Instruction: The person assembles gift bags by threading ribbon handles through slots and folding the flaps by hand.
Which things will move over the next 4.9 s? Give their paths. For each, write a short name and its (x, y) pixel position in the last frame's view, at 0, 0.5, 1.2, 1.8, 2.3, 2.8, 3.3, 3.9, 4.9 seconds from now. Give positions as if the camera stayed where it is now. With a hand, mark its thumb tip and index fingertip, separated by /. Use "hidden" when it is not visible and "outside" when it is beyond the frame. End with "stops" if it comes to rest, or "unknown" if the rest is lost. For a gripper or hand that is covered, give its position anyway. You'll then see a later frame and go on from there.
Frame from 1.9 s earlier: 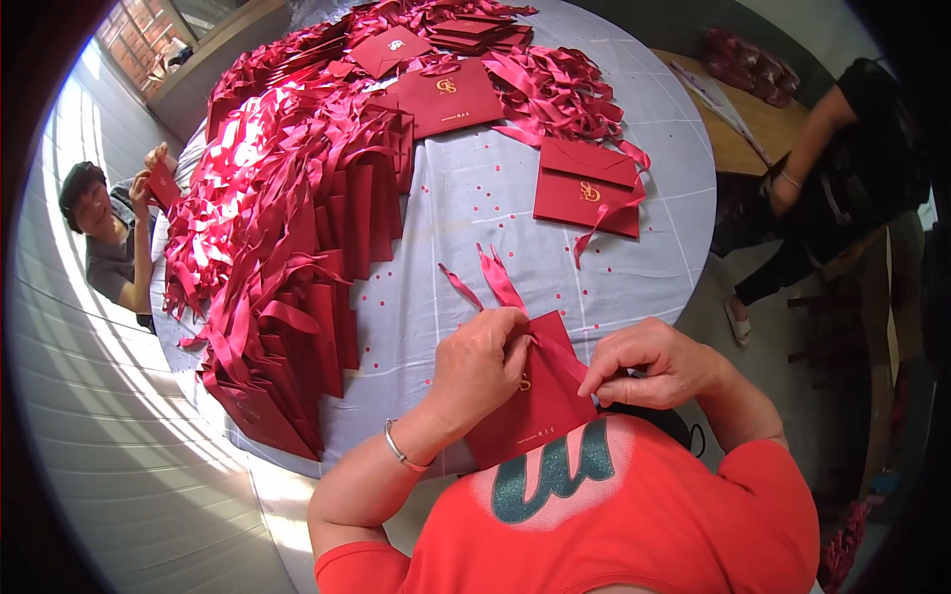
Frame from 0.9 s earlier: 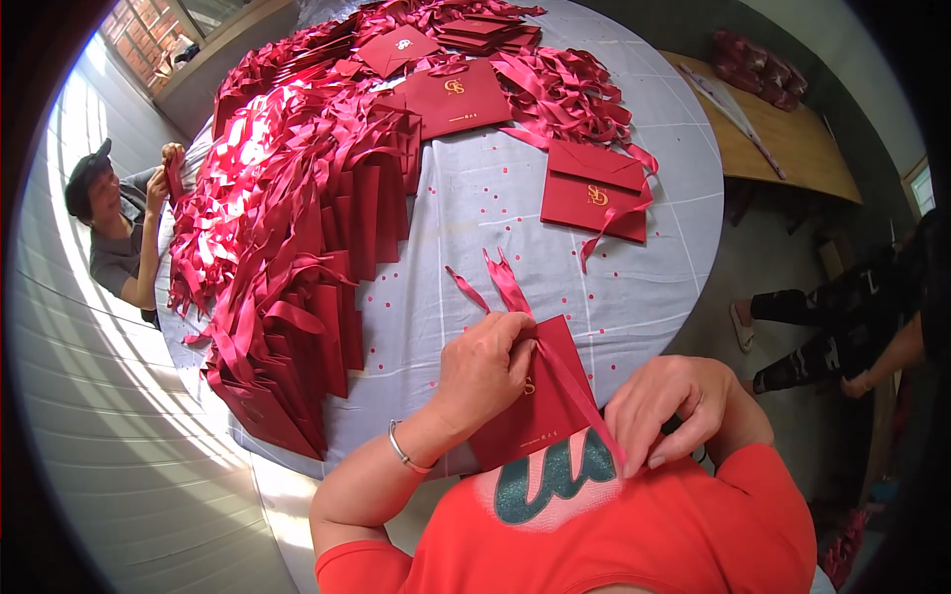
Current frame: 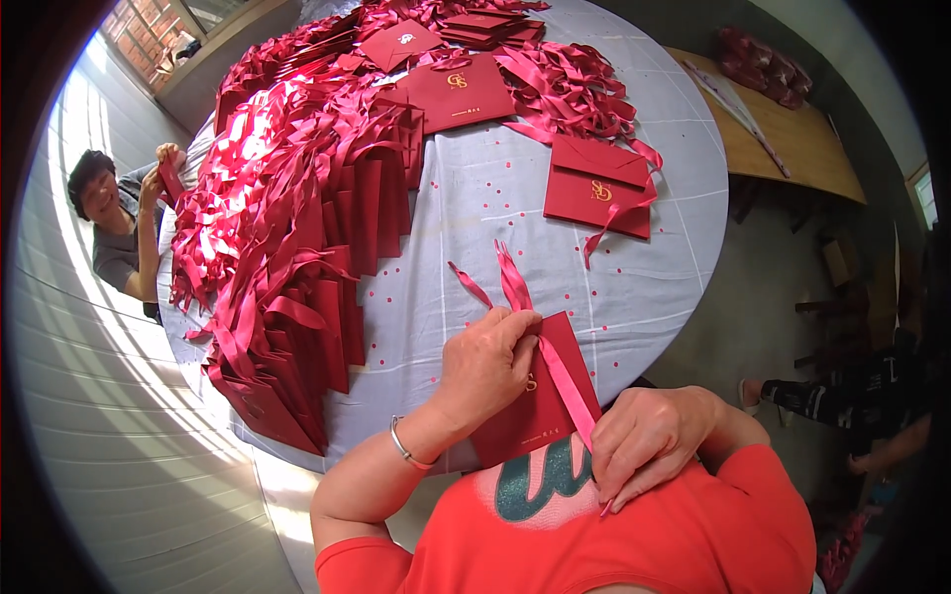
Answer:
pink satin ribbon: (562, 379) (562, 380) (520, 315) (534, 315) (524, 313) (522, 310) (520, 307) (524, 300) (572, 379)
left hand: (531, 339)/(534, 320) (532, 339)/(534, 319) (494, 331)/(510, 301) (468, 346)/(479, 335) (473, 347)/(480, 348) (481, 344)/(485, 350) (483, 342)/(490, 348) (480, 347)/(494, 348) (483, 385)/(478, 353)
right hand: (617, 508)/(610, 500) (615, 509)/(605, 502) (544, 338)/(542, 324) (555, 332)/(553, 324) (528, 354)/(522, 345) (517, 358)/(511, 352) (509, 351)/(514, 348) (498, 351)/(503, 343) (491, 353)/(478, 338)

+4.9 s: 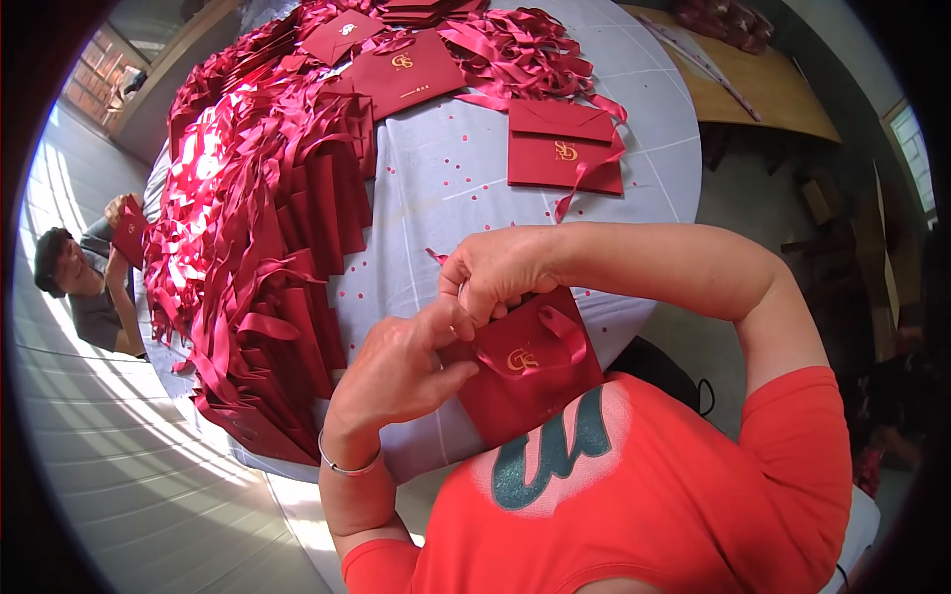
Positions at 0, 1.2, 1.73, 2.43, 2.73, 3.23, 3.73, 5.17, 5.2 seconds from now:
red gift bag with gold logo: (529, 368) (535, 362) (530, 365) (533, 366) (533, 366) (526, 363) (521, 369) (414, 73) (414, 73)
pink satin ribbon: (562, 350) (547, 350) (547, 340) (517, 334) (513, 327) (504, 324) (505, 342) (401, 41) (401, 41)
left hand: (469, 370)/(458, 338) (479, 345)/(480, 340) (479, 355)/(483, 344) (482, 359)/(487, 346) (484, 351)/(478, 323) (463, 317)/(433, 324) (475, 299)/(487, 298) (436, 260)/(429, 242) (437, 261)/(430, 242)
right hand: (473, 335)/(458, 321) (562, 325)/(555, 320) (522, 294)/(512, 294) (443, 239)/(461, 234) (439, 236)/(456, 226) (541, 301)/(552, 275) (543, 316)/(548, 303) (515, 73)/(509, 58) (527, 86)/(522, 71)

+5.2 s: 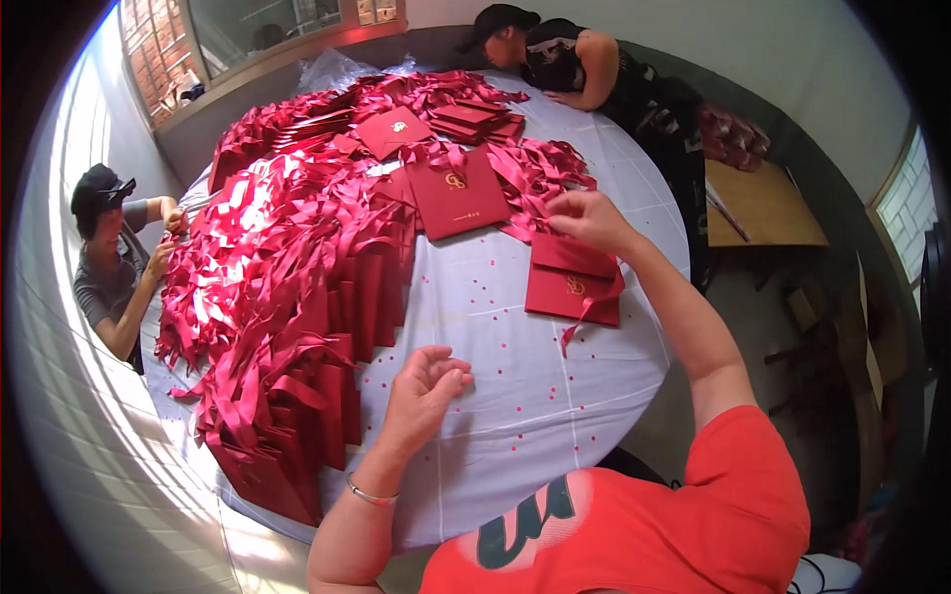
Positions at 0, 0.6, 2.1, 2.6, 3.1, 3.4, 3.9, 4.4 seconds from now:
red gift bag with folded bottom: (574, 281) (566, 277) (480, 404) (495, 434) (510, 456) (506, 449) (507, 464) (508, 465)
pink satin ribbon: (594, 300) (594, 300) (594, 300) (589, 297) (575, 315) (570, 314) (573, 328) (571, 333)
left hand: (457, 368)/(452, 351) (459, 374)/(455, 354) (427, 374)/(430, 356) (445, 401)/(441, 394) (482, 418)/(474, 409) (486, 410)/(477, 403) (488, 424)/(492, 415) (494, 423)/(502, 417)
right hand: (552, 222)/(550, 207) (572, 275)/(577, 234) (576, 359)/(565, 345) (556, 383)/(552, 378) (528, 416)/(523, 408) (542, 389)/(540, 382) (543, 412)/(541, 404) (531, 419)/(532, 412)

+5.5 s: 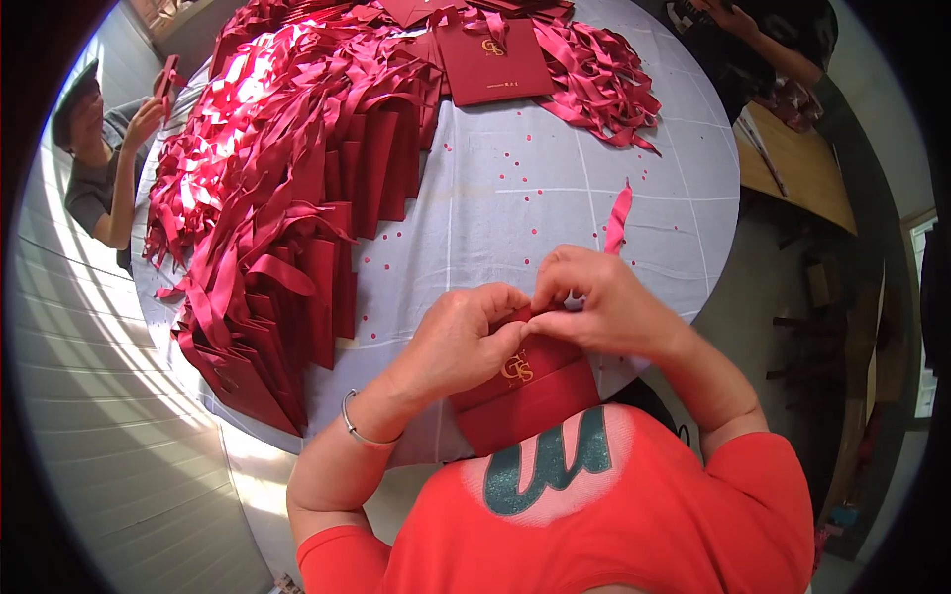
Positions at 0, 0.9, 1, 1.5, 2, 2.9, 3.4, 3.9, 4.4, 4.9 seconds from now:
pink satin ribbon: (615, 235) (598, 306) (594, 308) (569, 310) (594, 326) (544, 289) (528, 285) (533, 282) (532, 291) (527, 290)
left hand: (521, 325)/(525, 311) (529, 335)/(516, 321) (529, 333)/(516, 320) (523, 328)/(515, 313) (522, 324)/(520, 309) (505, 324)/(519, 305) (474, 341)/(482, 322) (474, 339)/(483, 339) stops
right hand: (541, 317)/(543, 303) (520, 322)/(501, 304) (515, 298)/(502, 271) (565, 310)/(572, 291) (625, 346)/(621, 339) (556, 307)/(547, 298) (542, 310)/(534, 298) (546, 305)/(541, 292) (518, 349)/(520, 348) (514, 350)/(524, 351)

